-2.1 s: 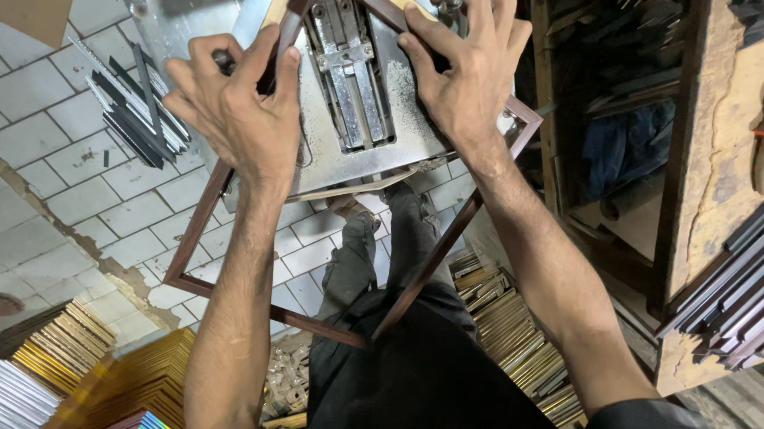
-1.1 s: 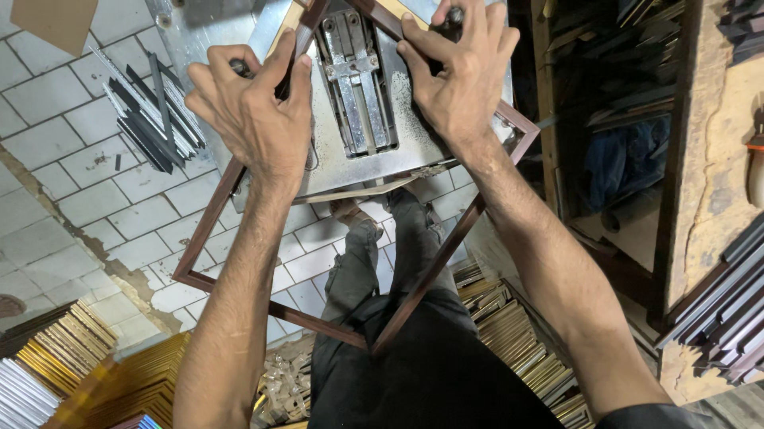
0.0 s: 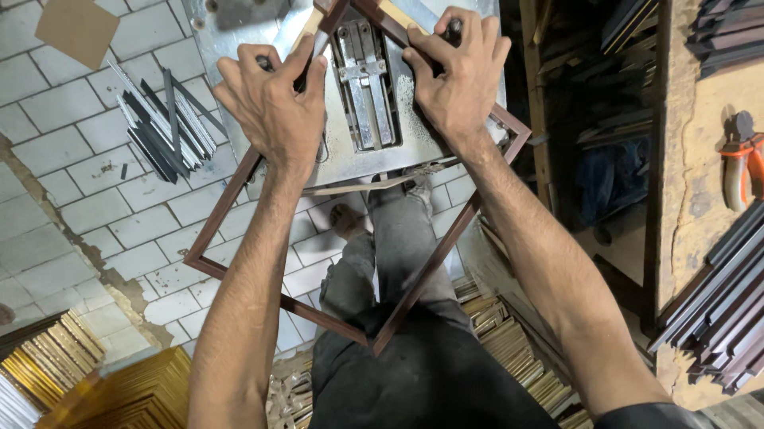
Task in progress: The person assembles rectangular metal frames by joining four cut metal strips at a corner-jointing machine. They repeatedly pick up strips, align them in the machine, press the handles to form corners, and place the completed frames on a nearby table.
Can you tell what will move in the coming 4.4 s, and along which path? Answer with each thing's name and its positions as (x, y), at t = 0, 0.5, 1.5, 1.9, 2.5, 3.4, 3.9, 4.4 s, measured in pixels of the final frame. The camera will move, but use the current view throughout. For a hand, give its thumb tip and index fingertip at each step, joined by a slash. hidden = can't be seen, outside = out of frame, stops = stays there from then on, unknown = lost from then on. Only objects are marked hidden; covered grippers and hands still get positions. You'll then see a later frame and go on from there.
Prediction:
brown rectangular frame: (361, 179) (356, 181) (372, 175) (369, 173) (349, 181) (348, 226) (368, 227) (356, 192)
left hand: (325, 62)/(305, 41) (331, 72)/(314, 53) (381, 323)/(376, 309) (380, 318)/(390, 322) (338, 326)/(347, 322) (382, 59)/(364, 59) (348, 92)/(332, 75) (303, 100)/(290, 82)
right hand: (400, 43)/(407, 17) (411, 62)/(418, 43) (417, 41)/(422, 21) (415, 41)/(419, 11) (327, 68)/(314, 40) (418, 302)/(416, 319) (444, 128)/(440, 95) (428, 80)/(431, 59)

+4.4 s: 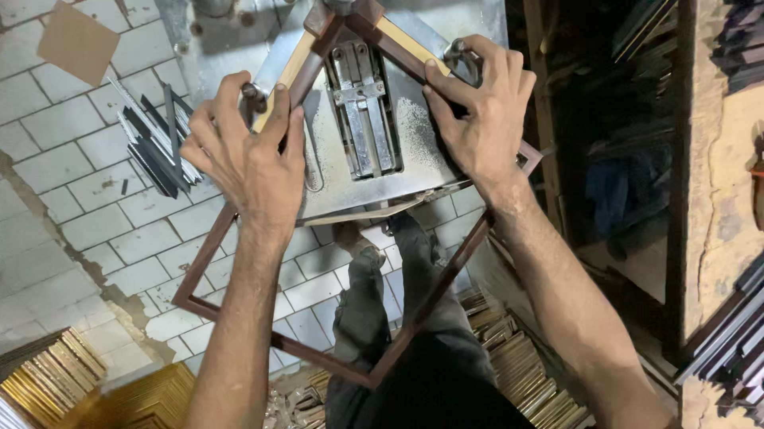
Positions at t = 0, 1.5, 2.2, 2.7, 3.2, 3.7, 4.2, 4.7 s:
brown rectangular frame: (356, 214) (356, 213) (348, 213) (403, 207) outside outside outside outside
left hand: (298, 120)/(284, 101) (313, 100)/(293, 77) (274, 179)/(215, 126) unknown
right hand: (430, 95)/(433, 73) (413, 82)/(417, 63) (401, 84)/(406, 63) (484, 189)/(532, 134) outside outside outside outside

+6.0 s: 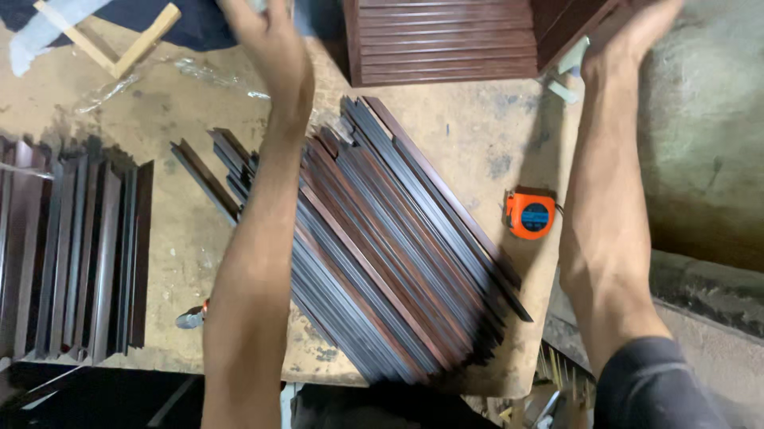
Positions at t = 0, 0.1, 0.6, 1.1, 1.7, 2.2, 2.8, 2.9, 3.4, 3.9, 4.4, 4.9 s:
short brown frame strip: hidden hidden hidden hidden hidden (114, 221) outside outside outside outside outside outside
long brown frame strip: hidden hidden hidden hidden (448, 199) (448, 188) (250, 265) (189, 335) (320, 276) (192, 422) outside outside
right hand: outside outside (437, 212)/(452, 174) (422, 223)/(433, 189) (444, 206)/(444, 183) (443, 181)/(445, 165) (264, 259)/(218, 254) (193, 323)/(151, 330) (304, 267)/(312, 260) (192, 419)/(160, 418) outside outside

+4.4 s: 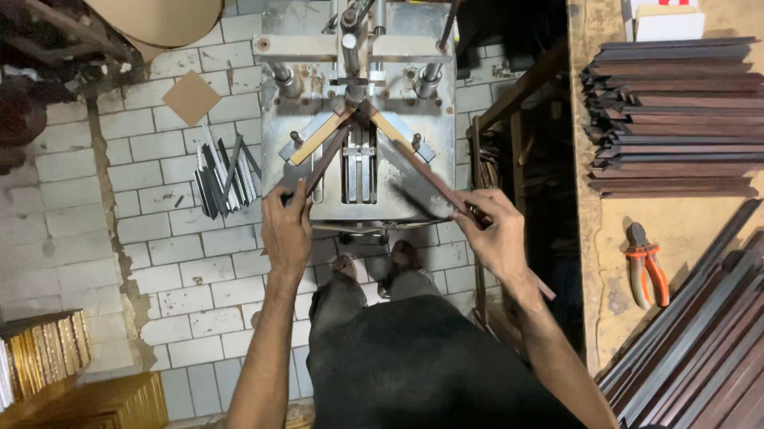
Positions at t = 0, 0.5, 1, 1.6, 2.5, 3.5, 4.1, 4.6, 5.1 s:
short brown frame strip: (315, 176) (313, 178) (309, 191) (327, 175) (310, 169) (308, 170) (317, 166) stops
long brown frame strip: (460, 205) (516, 223) (384, 298) (443, 210) (440, 211) (431, 186) (435, 189) (441, 195) (440, 197)
left hand: (308, 205)/(304, 183) (335, 212)/(316, 189) (361, 313)/(364, 301) (324, 198)/(317, 179) (319, 176)/(312, 161) (320, 177)/(314, 161) (329, 172)/(327, 163) stops
right hand: (454, 215)/(458, 189) (522, 212)/(526, 197) (373, 296)/(368, 272) (424, 205)/(424, 183) (424, 207)/(424, 186) (408, 174)/(412, 162) (403, 173)/(407, 163) (399, 169)/(402, 156) (398, 168)/(401, 155)

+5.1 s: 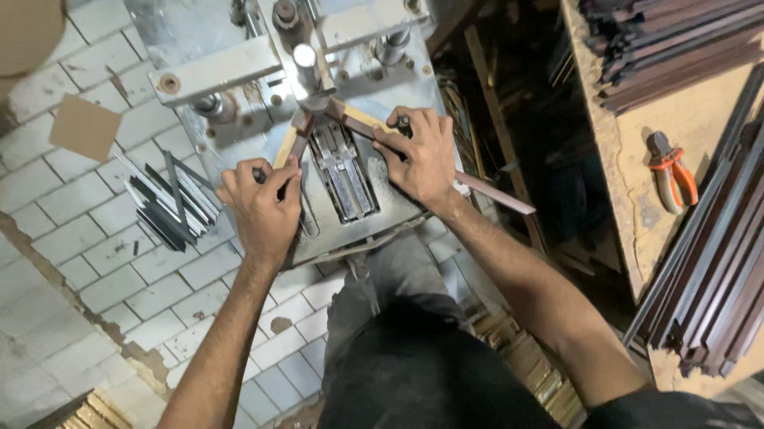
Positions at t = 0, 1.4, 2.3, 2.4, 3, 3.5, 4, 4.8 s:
short brown frame strip: (286, 179) hidden outside outside outside outside outside hidden
long brown frame strip: (436, 167) (762, 172) (751, 173) (751, 173) (751, 173) (751, 173) (751, 173) hidden
short brown frame strip: hidden (702, 95) (686, 105) (694, 118) (382, 359) (454, 352) (409, 330) (289, 217)
long brown frame strip: hidden hidden outside outside (649, 276) (575, 249) (513, 278) (446, 171)
left hand: (301, 176)/(297, 168) (597, 188)/(608, 154) (578, 152)/(579, 135) (590, 153)/(589, 141) (362, 314)/(364, 300) (434, 360)/(420, 330) (394, 333)/(389, 314) (302, 210)/(283, 190)
right hand: (376, 147)/(375, 132) (714, 221)/(744, 207) outside outside (660, 289)/(642, 262) (516, 281)/(604, 235) (431, 326)/(417, 305) (409, 161)/(406, 138)

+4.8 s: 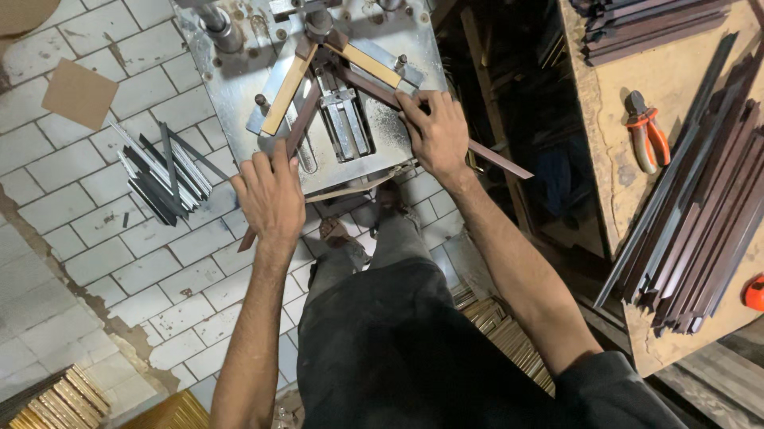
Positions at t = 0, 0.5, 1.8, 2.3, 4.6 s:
short brown frame strip: (284, 161) (287, 138) (278, 129) (275, 134) (325, 321)
long brown frame strip: (436, 125) (435, 123) (426, 113) (426, 117) (280, 167)
left hand: (297, 162)/(279, 140) (302, 141)/(286, 120) (297, 121)/(287, 105) (300, 124)/(292, 110) (249, 254)/(239, 235)
right hand: (401, 115)/(399, 91) (401, 113)/(401, 91) (386, 98)/(378, 78) (387, 105)/(378, 84) (689, 75)/(740, 24)

